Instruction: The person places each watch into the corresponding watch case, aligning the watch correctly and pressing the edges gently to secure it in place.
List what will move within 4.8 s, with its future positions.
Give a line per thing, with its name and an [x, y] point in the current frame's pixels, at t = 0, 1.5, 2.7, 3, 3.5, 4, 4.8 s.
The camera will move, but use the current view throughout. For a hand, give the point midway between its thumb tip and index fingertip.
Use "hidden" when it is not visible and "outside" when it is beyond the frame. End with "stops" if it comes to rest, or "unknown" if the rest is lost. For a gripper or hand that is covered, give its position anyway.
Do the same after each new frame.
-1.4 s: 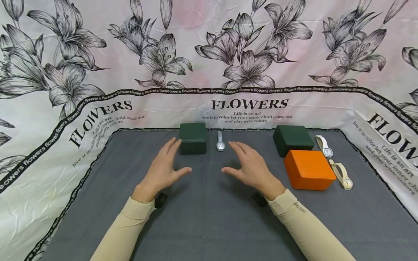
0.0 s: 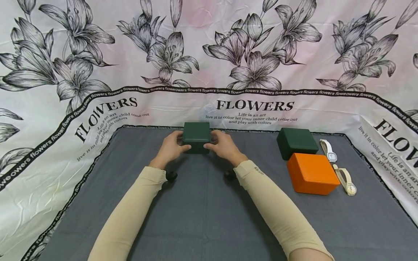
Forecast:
dark green watch box: [197, 138] [198, 152] [201, 162] stops
left hand: [191, 139] [192, 158] [191, 163] stops
right hand: [211, 139] [212, 155] [216, 164] [216, 165] [215, 165] [215, 165] [213, 151]

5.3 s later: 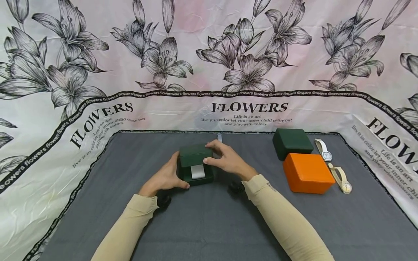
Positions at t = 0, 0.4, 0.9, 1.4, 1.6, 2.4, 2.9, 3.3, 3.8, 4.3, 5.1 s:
dark green watch box: [196, 166] [196, 165] [195, 165] [194, 164] [194, 162] [194, 160] [194, 156] stops
light blue wristwatch: [219, 137] [219, 137] [219, 137] [219, 137] [219, 137] [219, 137] [219, 137] [219, 137] [219, 137] [212, 148] [216, 147]
right hand: [208, 152] [209, 151] [209, 149] [208, 140] [207, 135] [205, 130] [211, 131] [219, 134] [221, 141] [223, 147] [224, 149]

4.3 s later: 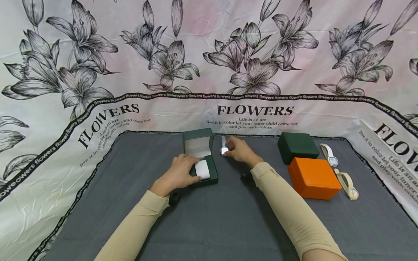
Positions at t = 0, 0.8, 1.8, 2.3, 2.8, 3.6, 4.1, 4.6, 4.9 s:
light blue wristwatch: [224, 149] [227, 149] [255, 157] [260, 165] [265, 164] hidden hidden [260, 162] [256, 159]
white watch cushion: [202, 170] [203, 167] [213, 164] [219, 165] [218, 161] [215, 161] stops
left hand: [204, 169] [207, 166] [215, 164] [221, 162] [219, 160] [217, 160] [217, 160] [216, 160] [214, 158]
right hand: [228, 150] [228, 151] [233, 158] [234, 163] [235, 164] [232, 162] [232, 163] [230, 166] [227, 164]

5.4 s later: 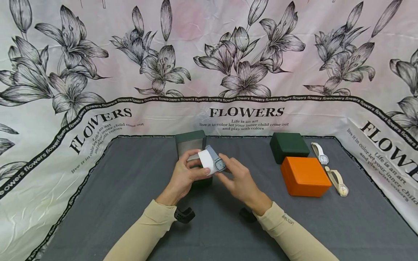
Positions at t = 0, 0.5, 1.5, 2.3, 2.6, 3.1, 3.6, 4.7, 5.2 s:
light blue wristwatch: [219, 164] [218, 166] [220, 179] [220, 178] [222, 177] [219, 177] [219, 176] [219, 171] [219, 171]
white watch cushion: [207, 162] [207, 161] [213, 172] [213, 171] [215, 171] [213, 171] [214, 170] [216, 173] [217, 173]
left hand: [209, 160] [209, 160] [215, 170] [216, 169] [217, 169] [216, 169] [216, 169] [219, 171] [219, 171]
right hand: [221, 165] [222, 165] [224, 173] [223, 174] [221, 175] [221, 174] stops

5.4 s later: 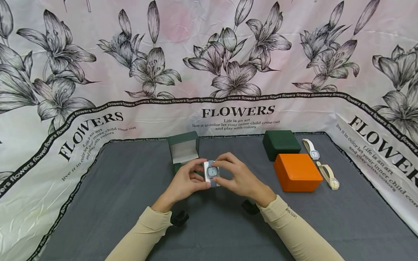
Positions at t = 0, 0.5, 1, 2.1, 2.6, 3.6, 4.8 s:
dark green watch box: [185, 158] [185, 158] [185, 158] [185, 158] [185, 158] [187, 164] [190, 171]
light blue wristwatch: [212, 172] [210, 171] [201, 166] [188, 168] [189, 171] [189, 172] hidden
white watch cushion: [210, 173] [210, 173] [200, 170] [189, 173] [189, 174] [190, 174] hidden
left hand: [212, 171] [210, 170] [201, 169] [193, 173] [188, 171] [183, 178] [184, 179]
right hand: [216, 173] [217, 172] [207, 168] [195, 170] [197, 162] [198, 138] [207, 174]

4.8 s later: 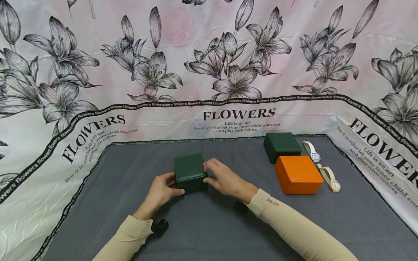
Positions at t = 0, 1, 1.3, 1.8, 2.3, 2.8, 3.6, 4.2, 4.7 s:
dark green watch box: [191, 173] [188, 172] [176, 167] [159, 156] [157, 150] stops
left hand: [185, 180] [183, 176] [171, 170] [155, 160] [151, 153] [153, 152] [221, 166] [255, 177] [281, 183]
right hand: [208, 176] [203, 172] [191, 166] [173, 156] [171, 149] [183, 153] [238, 170] [282, 174] [309, 175]

